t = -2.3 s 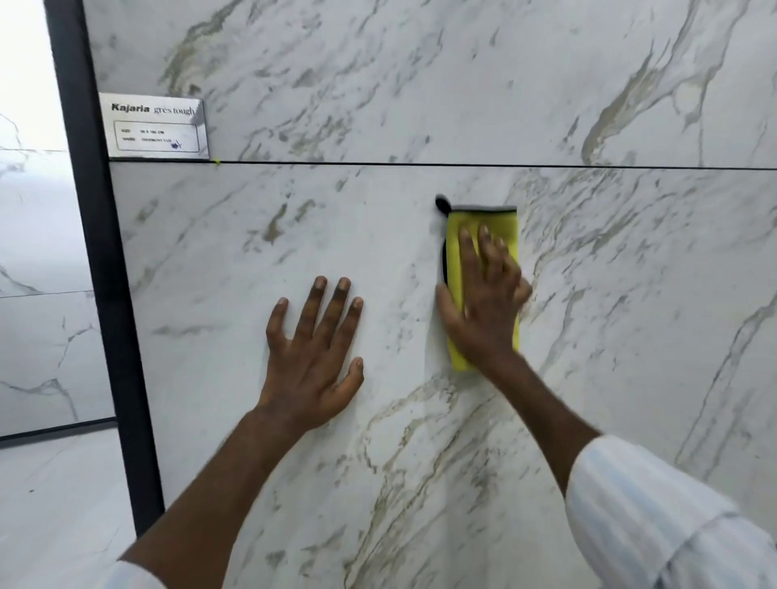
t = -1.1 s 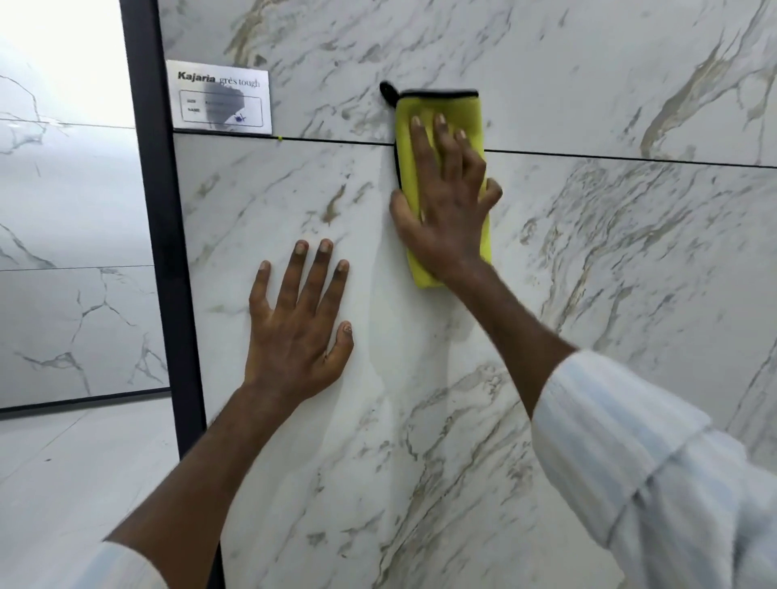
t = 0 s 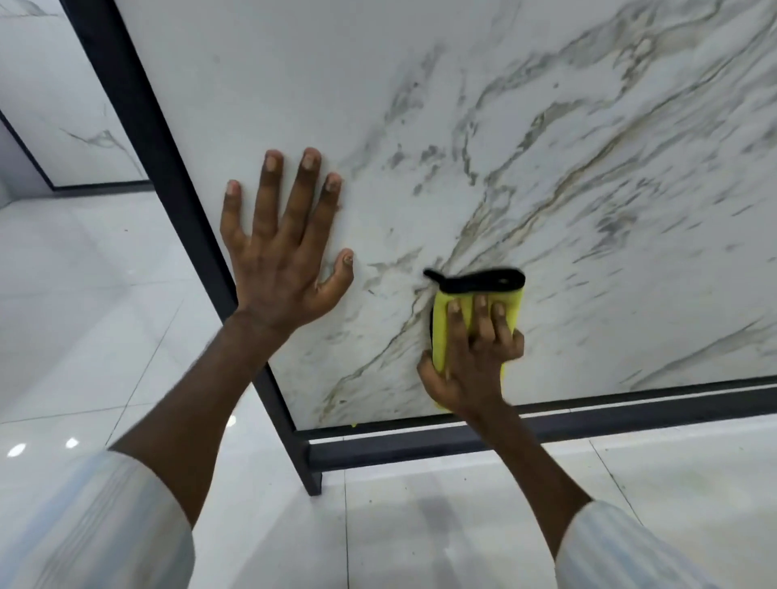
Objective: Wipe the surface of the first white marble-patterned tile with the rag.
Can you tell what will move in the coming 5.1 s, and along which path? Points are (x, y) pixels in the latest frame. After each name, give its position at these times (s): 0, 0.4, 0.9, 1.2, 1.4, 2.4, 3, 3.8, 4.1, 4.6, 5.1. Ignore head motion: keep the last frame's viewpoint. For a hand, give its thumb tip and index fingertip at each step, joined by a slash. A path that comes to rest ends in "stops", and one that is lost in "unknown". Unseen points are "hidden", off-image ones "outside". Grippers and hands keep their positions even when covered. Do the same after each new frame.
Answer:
yellow rag with black trim: (475, 336) (450, 372) (433, 297) (415, 406) (417, 364) (383, 374) (397, 301) (388, 77) outside outside (338, 229)
left hand: (341, 239)/(317, 166) (341, 265)/(320, 198) (321, 331)/(319, 279) (320, 331)/(316, 281) (319, 330)/(314, 280) (190, 165)/(201, 206) (179, 174)/(195, 207) outside outside outside outside
right hand: (424, 338)/(451, 287) (415, 385)/(426, 350) (390, 312)/(428, 261) (383, 412)/(397, 377) (377, 365)/(399, 325) (349, 366)/(371, 334) (356, 306)/(378, 256) (330, 63)/outside unknown

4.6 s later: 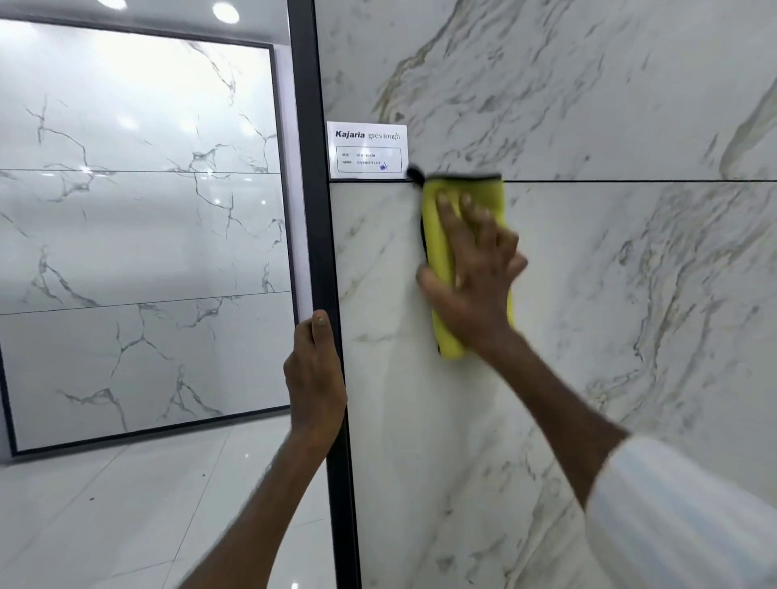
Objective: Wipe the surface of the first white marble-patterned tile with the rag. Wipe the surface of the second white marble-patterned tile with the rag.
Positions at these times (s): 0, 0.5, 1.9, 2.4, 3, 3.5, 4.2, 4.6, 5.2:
yellow rag with black trim: (467, 264) (461, 536) hidden hidden (406, 576) (389, 287) (403, 260) (410, 195) outside
left hand: (315, 311)/(332, 341) (321, 356)/(336, 377) unknown
right hand: (425, 264)/(445, 194) (421, 544)/(430, 479) unknown

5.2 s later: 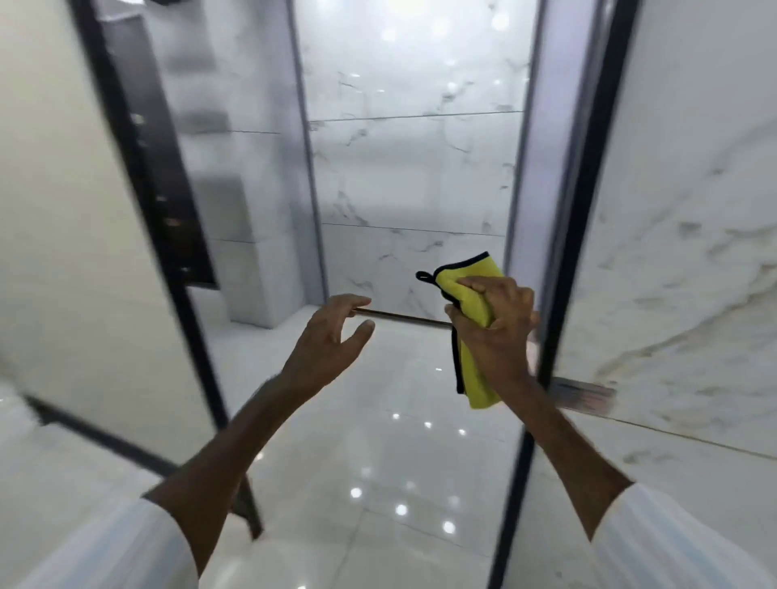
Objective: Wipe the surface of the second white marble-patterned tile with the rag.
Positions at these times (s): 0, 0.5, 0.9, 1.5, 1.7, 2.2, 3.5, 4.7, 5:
yellow rag with black trim: (478, 325) (73, 273) outside outside (1, 161) (42, 136) outside (114, 156) (126, 213)
left hand: (361, 323)/(358, 304) outside outside outside outside outside/(2, 103) (84, 105)/(69, 69) (95, 171)/(85, 141) (115, 198)/(100, 168)
right hand: (439, 309)/(450, 283) (14, 262)/outside outside outside outside (23, 125)/(22, 104) outside (111, 156)/(105, 126) (124, 206)/(124, 181)

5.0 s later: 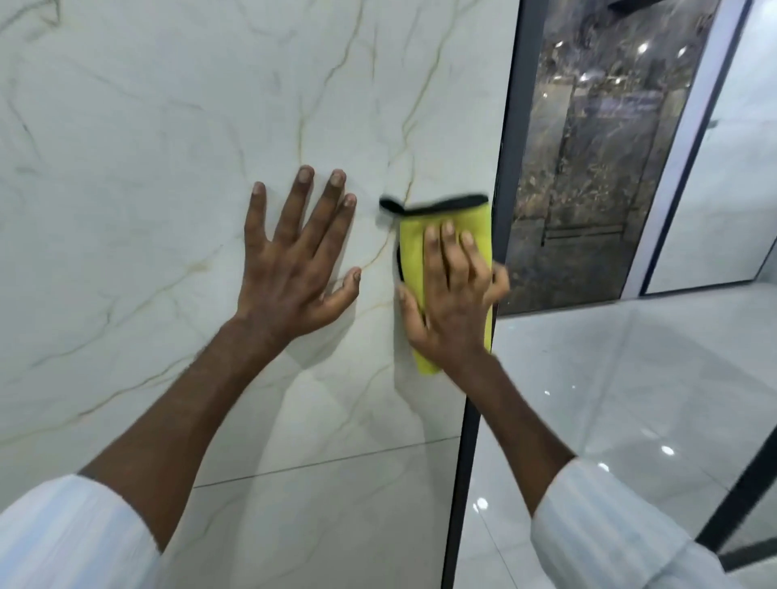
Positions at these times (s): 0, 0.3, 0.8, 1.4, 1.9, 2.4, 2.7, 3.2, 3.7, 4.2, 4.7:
yellow rag with black trim: (446, 281) (451, 271) (437, 381) (389, 422) (395, 309) outside (399, 66) outside outside (293, 51) outside
left hand: (347, 254)/(333, 187) (346, 250)/(328, 184) (346, 250)/(327, 184) (293, 277)/(292, 214) (294, 272)/(294, 210) outside outside outside outside (155, 110)/outside (162, 119)/(113, 3)
right hand: (402, 267)/(435, 213) (407, 267)/(444, 220) (391, 367)/(420, 326) (353, 402)/(377, 365) (354, 301)/(386, 251) outside (339, 59)/outside outside outside (229, 49)/outside outside

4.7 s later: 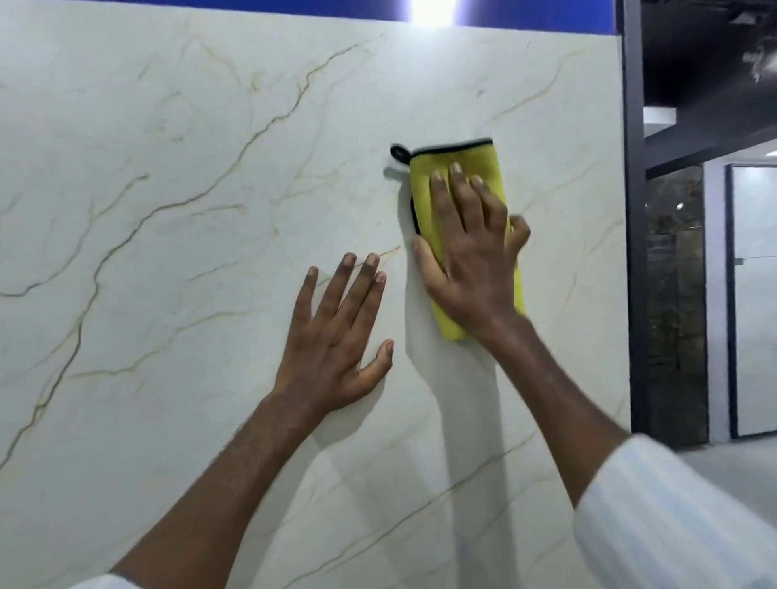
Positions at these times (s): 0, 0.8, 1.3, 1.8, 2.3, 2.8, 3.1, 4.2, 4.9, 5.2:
yellow rag with black trim: (466, 238) (478, 492) (474, 476) outside outside (393, 430) (393, 505) (376, 99) (284, 78) (299, 286)
left hand: (380, 333)/(369, 270) (376, 467)/(374, 407) (331, 537)/(332, 472) (322, 542)/(328, 481) (322, 543)/(327, 481) (270, 362)/(249, 294) (273, 337)/(256, 278) (241, 220)/(219, 152) (199, 243)/(182, 178) (200, 243)/(181, 177)
right hand: (424, 240)/(445, 180) (433, 494)/(459, 444) (428, 484)/(453, 435) outside/(434, 539) outside (353, 426)/(376, 371) (353, 484)/(368, 429) (327, 95)/(346, 25) (235, 98)/(247, 25) (255, 288)/(264, 223)

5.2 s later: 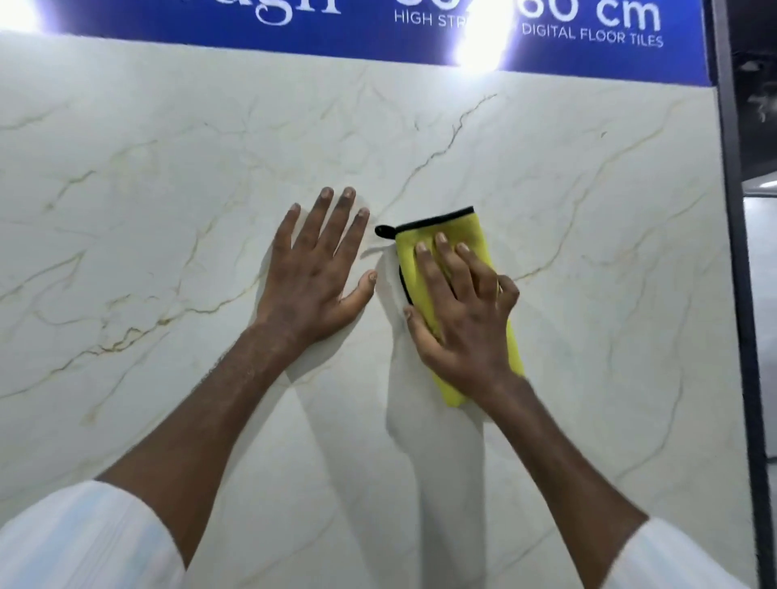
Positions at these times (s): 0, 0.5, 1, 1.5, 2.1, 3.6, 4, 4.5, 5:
yellow rag with black trim: (458, 305) (459, 302) (449, 399) (443, 585) outside (332, 468) (327, 382) (318, 166) (273, 101)
left hand: (363, 265)/(351, 206) (349, 393)/(333, 329) (348, 398)/(330, 338) (322, 529)/(312, 461) (308, 541)/(299, 471) (202, 487)/(199, 415) (191, 304)/(172, 240) (183, 309)/(173, 241) (139, 274)/(116, 208)
right hand: (413, 307)/(425, 247) (416, 320)/(441, 261) (400, 401)/(431, 341) (392, 557)/(417, 499) outside (288, 469)/(315, 405) (286, 375)/(311, 316) (267, 168)/(293, 106) (215, 93)/(242, 25)

